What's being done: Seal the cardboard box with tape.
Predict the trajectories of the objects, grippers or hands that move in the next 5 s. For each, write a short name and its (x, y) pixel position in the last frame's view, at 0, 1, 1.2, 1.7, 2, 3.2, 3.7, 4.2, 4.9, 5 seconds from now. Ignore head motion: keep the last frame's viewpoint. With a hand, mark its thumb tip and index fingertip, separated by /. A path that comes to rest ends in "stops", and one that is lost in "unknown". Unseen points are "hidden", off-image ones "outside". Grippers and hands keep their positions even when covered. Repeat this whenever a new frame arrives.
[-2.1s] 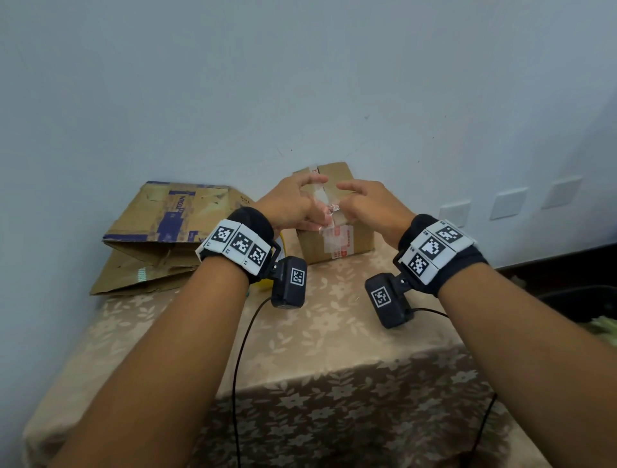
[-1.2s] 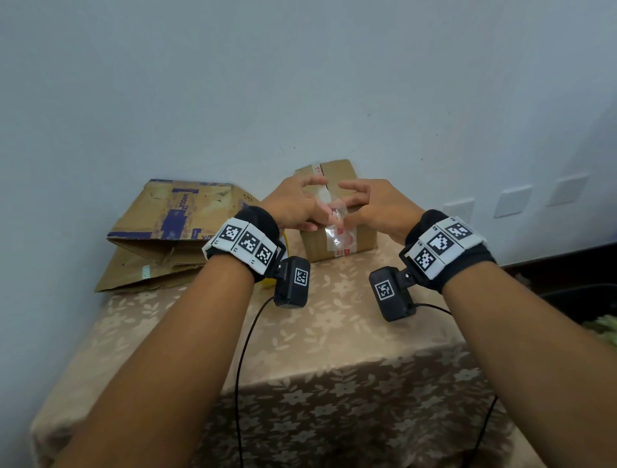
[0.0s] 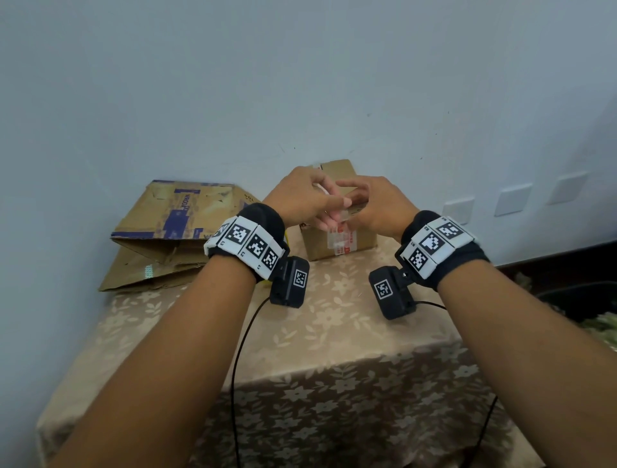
left hand: (347, 204)/(336, 201) (330, 210)/(332, 204) (334, 212)/(333, 191) (330, 229)/(332, 217) (335, 214)/(332, 215) (327, 212)/(340, 207) (332, 230)/(342, 213) (333, 236)/(335, 197) (329, 248)/(345, 244) (328, 250)/(343, 247)
right hand: (343, 230)/(337, 184) (346, 230)/(341, 185) (345, 230)/(340, 186) (343, 229)/(339, 185) (345, 228)/(340, 185) (343, 204)/(340, 189) (339, 214)/(335, 209) (346, 230)/(331, 203) (361, 201)/(334, 203) (360, 201)/(334, 203)

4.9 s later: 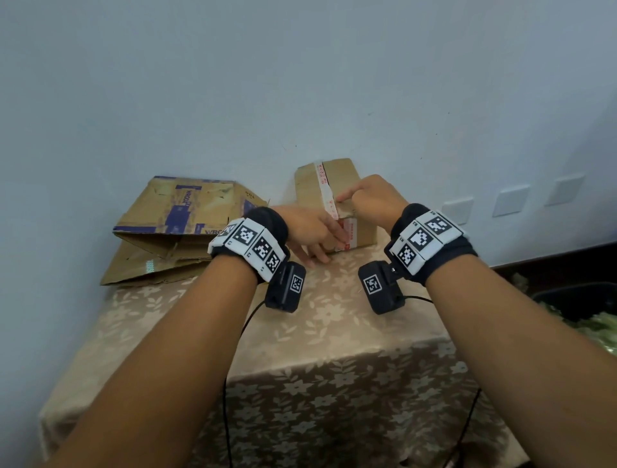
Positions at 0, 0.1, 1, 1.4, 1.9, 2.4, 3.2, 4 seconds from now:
yellow tape roll: (276, 240) (276, 240) (276, 240) (276, 240) (276, 240) (251, 256) (242, 231) (243, 218)
small cardboard box with red-and-white tape: (335, 206) (335, 206) (332, 208) (332, 208) (321, 201) stops
left hand: (330, 245)/(345, 242) (328, 247)/(343, 244) (310, 210)/(334, 208) (319, 216)/(336, 205) (248, 174)/(260, 171) (244, 214)/(250, 214) (236, 199)/(241, 190) (234, 211)/(235, 202)
right hand: (362, 199)/(335, 201) (361, 199)/(335, 201) (347, 210)/(326, 209) (353, 213)/(326, 207) (321, 191)/(304, 174) (262, 251)/(266, 214) (260, 205)/(271, 179) (269, 237)/(284, 164)

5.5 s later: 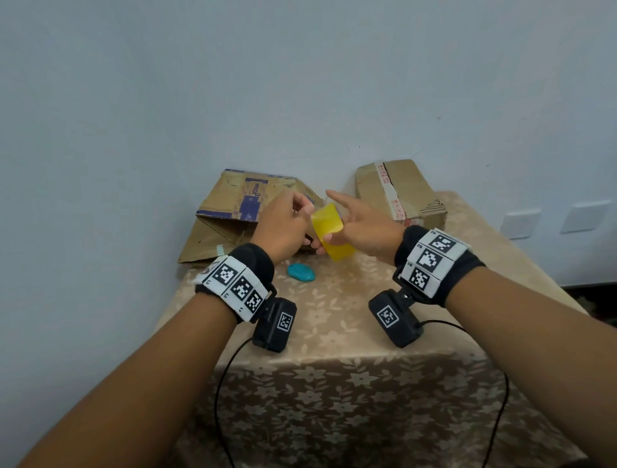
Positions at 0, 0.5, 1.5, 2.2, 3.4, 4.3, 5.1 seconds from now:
yellow tape roll: (333, 232) (338, 246) (337, 256) (352, 255) (355, 239) (352, 242) (349, 244)
small teal cutter: (301, 272) (301, 272) (301, 272) (304, 273) (310, 223) (315, 229) (320, 260)
left hand: (307, 203)/(309, 205) (309, 206)/(308, 203) (295, 190)/(293, 189) (300, 284)/(313, 266) (311, 220)/(318, 212) (323, 217)/(322, 230) (321, 245)/(323, 250)
right hand: (325, 238)/(327, 192) (325, 244)/(316, 223) (314, 249)/(308, 234) (329, 238)/(331, 227) (339, 194)/(333, 212) (336, 187)/(325, 216) (336, 193)/(325, 218)

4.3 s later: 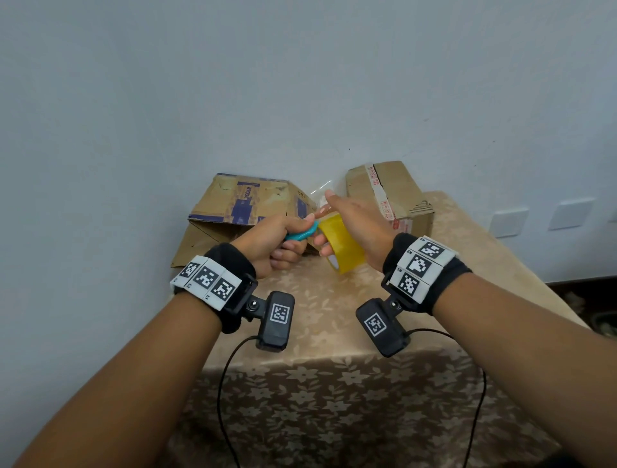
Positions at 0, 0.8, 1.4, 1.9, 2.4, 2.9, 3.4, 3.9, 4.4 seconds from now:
yellow tape roll: (341, 243) (339, 245) (333, 248) (328, 247) (326, 250) (322, 253) (325, 261) (321, 264) (328, 257)
small teal cutter: (303, 232) (309, 261) (302, 280) stops
strip of clear tape: hidden hidden hidden hidden hidden hidden (304, 203) (293, 185) (293, 189)
left hand: (313, 219)/(312, 231) (312, 247)/(315, 251) (307, 200)/(308, 210) (313, 219)/(302, 210) (311, 221)/(299, 212) (309, 220)/(297, 210) (293, 183)/(299, 201) (279, 168)/(291, 187) (288, 188)/(290, 192)
right hand: (325, 189)/(315, 218) (326, 196)/(315, 220) (319, 227)/(308, 228) (317, 236)/(317, 215) (315, 238)/(313, 223) (311, 240)/(308, 228) (307, 233)/(305, 233) (302, 234)/(304, 236) (308, 224)/(311, 228)

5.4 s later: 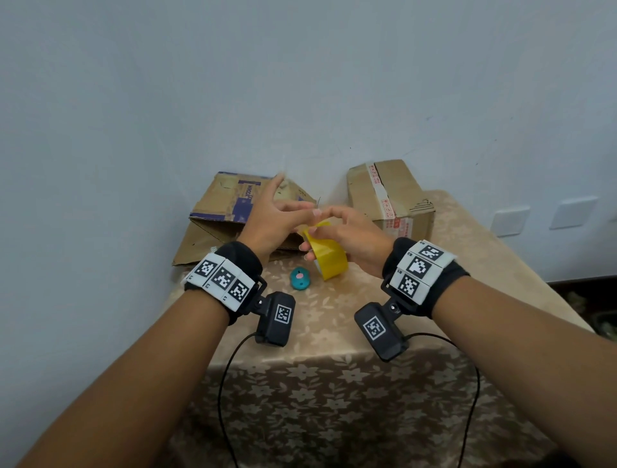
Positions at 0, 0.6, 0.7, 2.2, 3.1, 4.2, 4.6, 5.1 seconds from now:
yellow tape roll: (327, 251) (322, 249) (320, 249) (336, 243) (342, 234) stops
strip of clear tape: (285, 173) (286, 163) (284, 165) (295, 182) (333, 190) (331, 157) (352, 160) (363, 165)
left hand: (318, 212)/(281, 175) (307, 201)/(285, 167) (305, 203)/(281, 169) (298, 190)/(295, 188) (321, 173)/(330, 194) (327, 148)/(318, 134) (340, 163)/(330, 140) (353, 173)/(345, 146)
right hand: (308, 231)/(308, 223) (307, 243)/(307, 221) (307, 242)/(314, 212) (319, 225)/(344, 198) (343, 202)/(350, 172) (383, 189)/(390, 164) (417, 168)/(419, 145) (398, 174)/(397, 157)

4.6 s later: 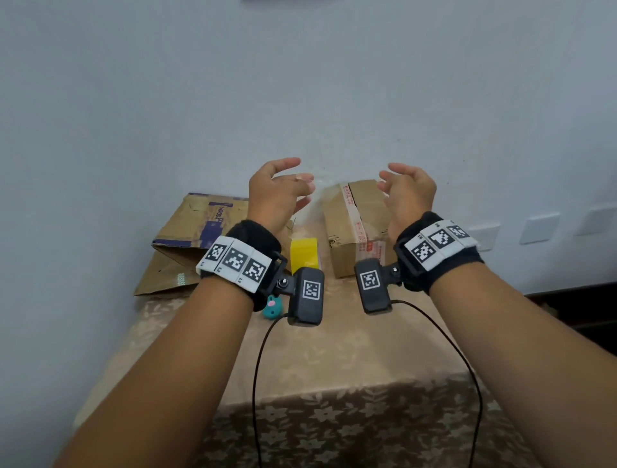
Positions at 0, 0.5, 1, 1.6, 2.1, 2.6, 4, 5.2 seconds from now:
strip of clear tape: (321, 184) (333, 189) (327, 187) (335, 190) (352, 188) (358, 196) (361, 205) (362, 208)
left hand: (309, 187)/(299, 163) (322, 197)/(315, 170) (313, 188)/(306, 166) (321, 195)/(313, 172) (341, 197)/(341, 172) (348, 198)/(346, 177) (352, 208)/(360, 196) (358, 213)/(352, 190)
right hand: (387, 191)/(387, 168) (369, 197)/(367, 180) (384, 199)/(386, 181) (372, 215)/(384, 220) (378, 176)/(387, 168) (365, 206)/(377, 174) (375, 207)/(383, 191) (375, 214)/(369, 208)

